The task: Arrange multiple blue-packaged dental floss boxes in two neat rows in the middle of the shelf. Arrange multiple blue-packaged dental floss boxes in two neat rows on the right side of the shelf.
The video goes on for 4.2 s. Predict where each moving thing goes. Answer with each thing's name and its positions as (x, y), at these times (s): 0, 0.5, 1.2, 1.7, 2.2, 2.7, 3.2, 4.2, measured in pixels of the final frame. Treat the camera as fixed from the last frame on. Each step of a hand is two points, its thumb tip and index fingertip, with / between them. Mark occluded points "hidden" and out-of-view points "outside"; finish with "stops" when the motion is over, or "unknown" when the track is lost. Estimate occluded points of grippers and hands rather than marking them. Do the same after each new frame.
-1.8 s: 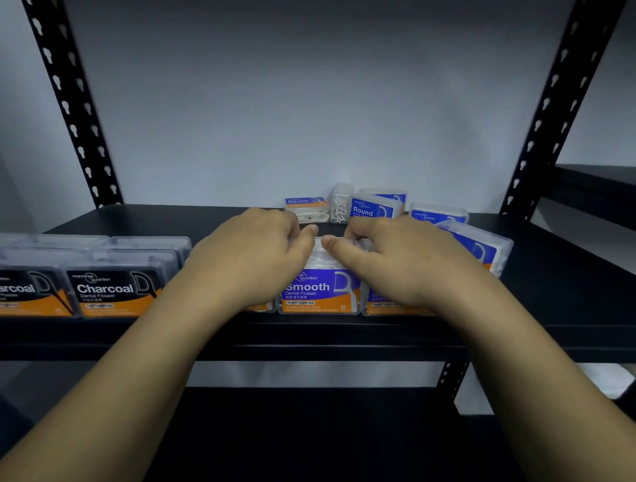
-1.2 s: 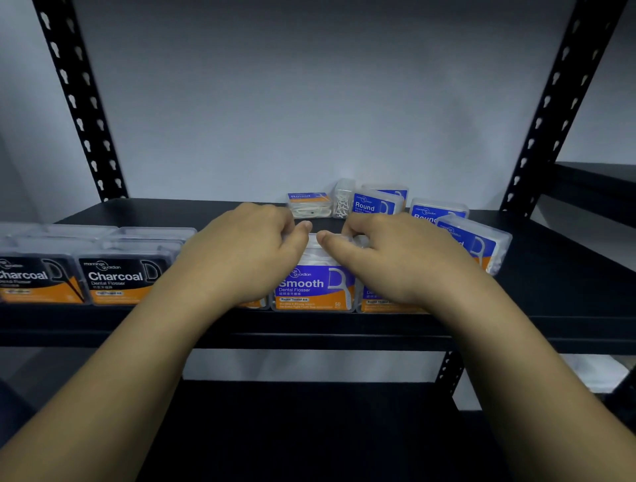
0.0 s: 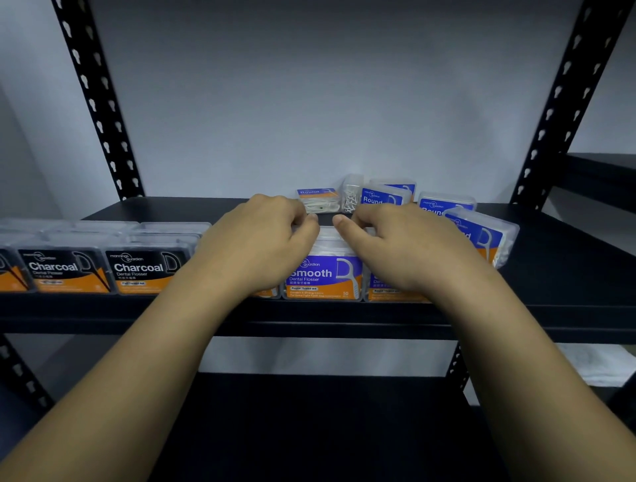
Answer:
blue Round dental floss box: (483, 238) (483, 238) (483, 238) (483, 238) (490, 234) (579, 240) (592, 251) (586, 261)
blue Round dental floss box: (445, 207) (445, 207) (445, 207) (445, 207) (445, 207) (462, 213) (472, 227) (503, 259)
left hand: (317, 211)/(299, 232) (297, 176)/(280, 214) (313, 181)/(299, 197) (372, 190)/(361, 195) (431, 195)/(429, 181) (464, 219)/(465, 186) (474, 236)/(462, 216) (522, 270)/(503, 257)
right hand: (332, 212)/(354, 241) (333, 196)/(350, 210) (361, 160)/(364, 167) (438, 190)/(448, 185) (461, 242)/(472, 217) (533, 246)/(528, 227) (542, 258)/(535, 239) (550, 272)/(536, 250)

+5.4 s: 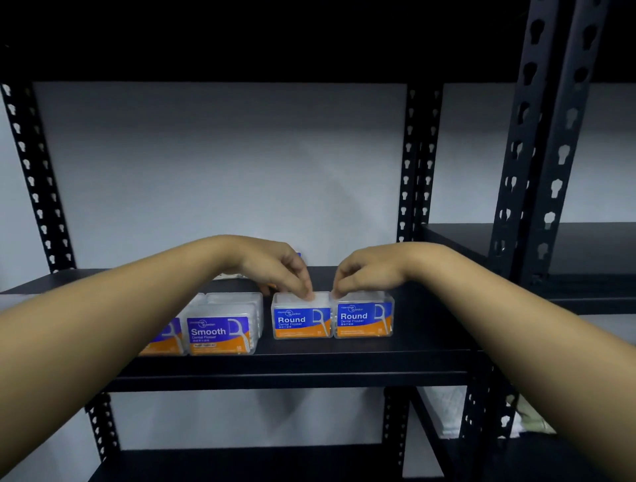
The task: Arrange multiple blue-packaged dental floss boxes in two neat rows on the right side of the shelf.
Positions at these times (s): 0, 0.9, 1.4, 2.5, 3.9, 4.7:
blue Round dental floss box: (269, 274) (269, 274) (269, 274) (269, 274) (267, 277) (311, 243)
blue Round dental floss box: (222, 268) (222, 268) (222, 268) (222, 270) (225, 274) (252, 235)
left hand: (311, 297)/(310, 296) (299, 260)/(295, 261) (223, 268)/(213, 267) (215, 274)/(211, 262) (220, 292)/(231, 262) (260, 238)/(271, 225)
right hand: (330, 293)/(336, 292) (326, 260)/(340, 270) (296, 262)/(307, 263) (268, 273)/(266, 256) (249, 284)/(248, 269) (293, 248)/(292, 236)

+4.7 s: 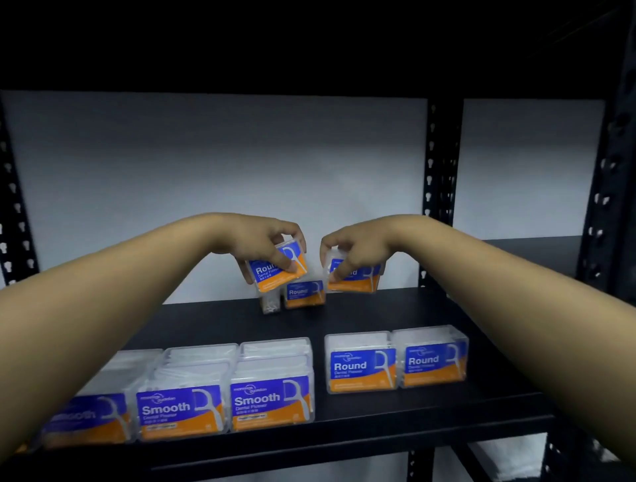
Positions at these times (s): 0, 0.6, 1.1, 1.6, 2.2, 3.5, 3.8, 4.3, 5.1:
blue Round dental floss box: (353, 272) (451, 268) (499, 328) (492, 348) (493, 349) (489, 357) stops
blue Round dental floss box: (277, 265) (349, 273) (356, 314) (371, 321) (374, 319) (374, 319) (359, 322) (352, 327) (352, 327)
left hand: (294, 269)/(303, 253) (379, 279)/(373, 257) (378, 328)/(376, 307) (409, 314)/(395, 301) (407, 365)/(398, 333) (377, 321)/(366, 295) (352, 327)/(353, 315) (321, 297)/(326, 283) (267, 269)/(247, 270)
right hand: (332, 279)/(325, 265) (429, 278)/(412, 263) (491, 346)/(482, 324) (482, 367)/(467, 343) (485, 370)/(468, 347) (437, 371)/(412, 328) (429, 371)/(414, 341) (403, 301)/(404, 290) (301, 288)/(300, 266)

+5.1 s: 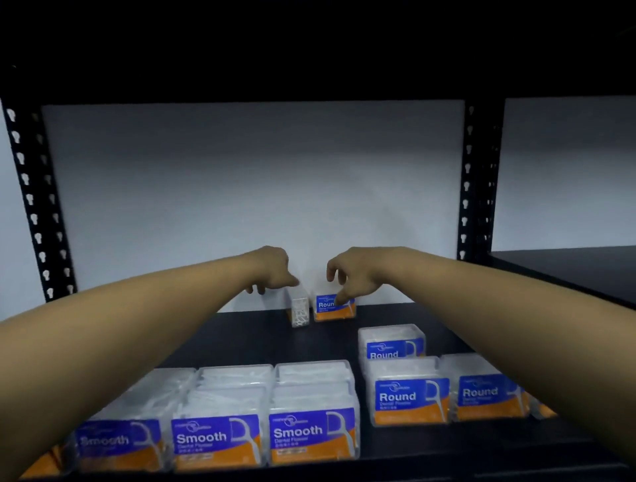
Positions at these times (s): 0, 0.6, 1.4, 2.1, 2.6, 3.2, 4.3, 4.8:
blue Round dental floss box: (298, 306) (293, 306) (282, 310) (284, 311) (302, 280) (383, 259) (452, 312) (456, 342)
blue Round dental floss box: (335, 305) (334, 304) (335, 305) (337, 307) (367, 269) (448, 259) (518, 323) (515, 337)
left hand: (298, 281)/(277, 281) (299, 291)/(284, 294) (299, 283)/(289, 281) (300, 321)/(294, 305) (321, 288)/(314, 275) (406, 272)/(398, 256) (475, 323)/(463, 307) (476, 355)/(464, 342)
right hand: (335, 302)/(332, 278) (331, 300)/(324, 284) (331, 301)/(324, 286) (333, 325)/(328, 303) (357, 285)/(352, 270) (443, 279)/(417, 259) (520, 335)/(487, 303) (507, 341)/(479, 323)

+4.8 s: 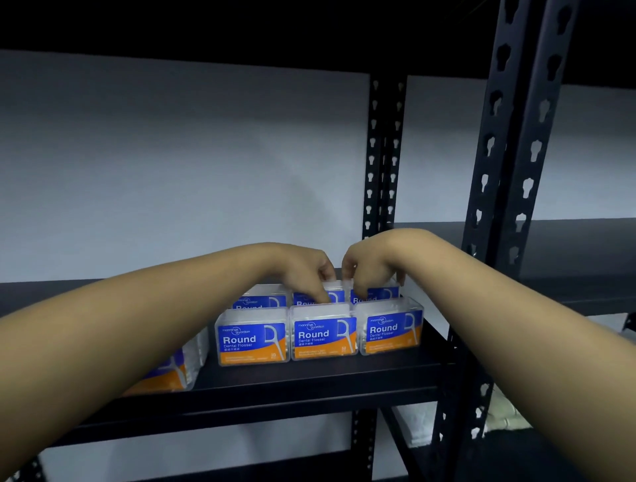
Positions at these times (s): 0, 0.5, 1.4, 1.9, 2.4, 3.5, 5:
blue Round dental floss box: (324, 332) (324, 332) (324, 332) (325, 335) (325, 338) (327, 343) (329, 346)
blue Round dental floss box: (252, 337) (252, 337) (252, 337) (254, 345) (258, 346) (261, 350) (257, 353)
blue Round dental floss box: (390, 326) (390, 326) (390, 326) (389, 332) (389, 335) (392, 339) (397, 343)
blue Round dental floss box: (260, 300) (259, 301) (256, 312) (258, 319) hidden hidden hidden
blue Round dental floss box: (319, 296) (319, 301) (319, 301) (322, 308) (326, 308) stops
left hand: (333, 307)/(332, 298) (307, 277)/(292, 289) (314, 285)/(300, 316) (321, 293)/(300, 311) (322, 288)/(304, 305) (327, 290)/(312, 310) (321, 291)/(294, 312)
right hand: (361, 294)/(349, 281) (334, 274)/(341, 282) (346, 282)/(343, 292) (338, 284)/(344, 307) (335, 288)/(339, 298) (342, 292)/(344, 305) (337, 295)/(346, 311)

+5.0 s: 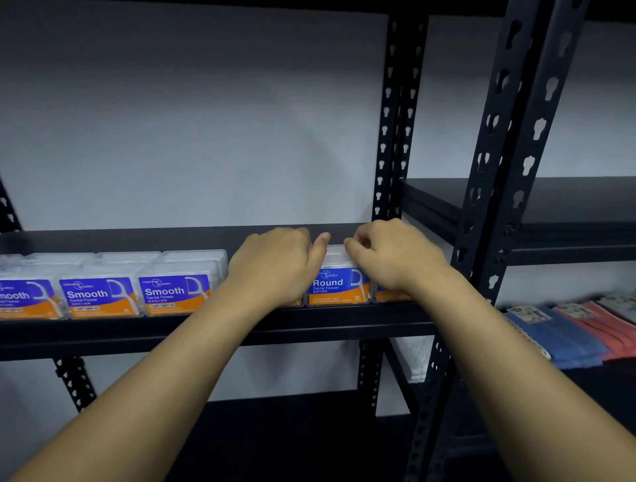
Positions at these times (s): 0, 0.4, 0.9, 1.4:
right hand: (346, 238)/(354, 253) (347, 238)/(356, 255) (347, 238)/(355, 254) (344, 224)/(353, 236)

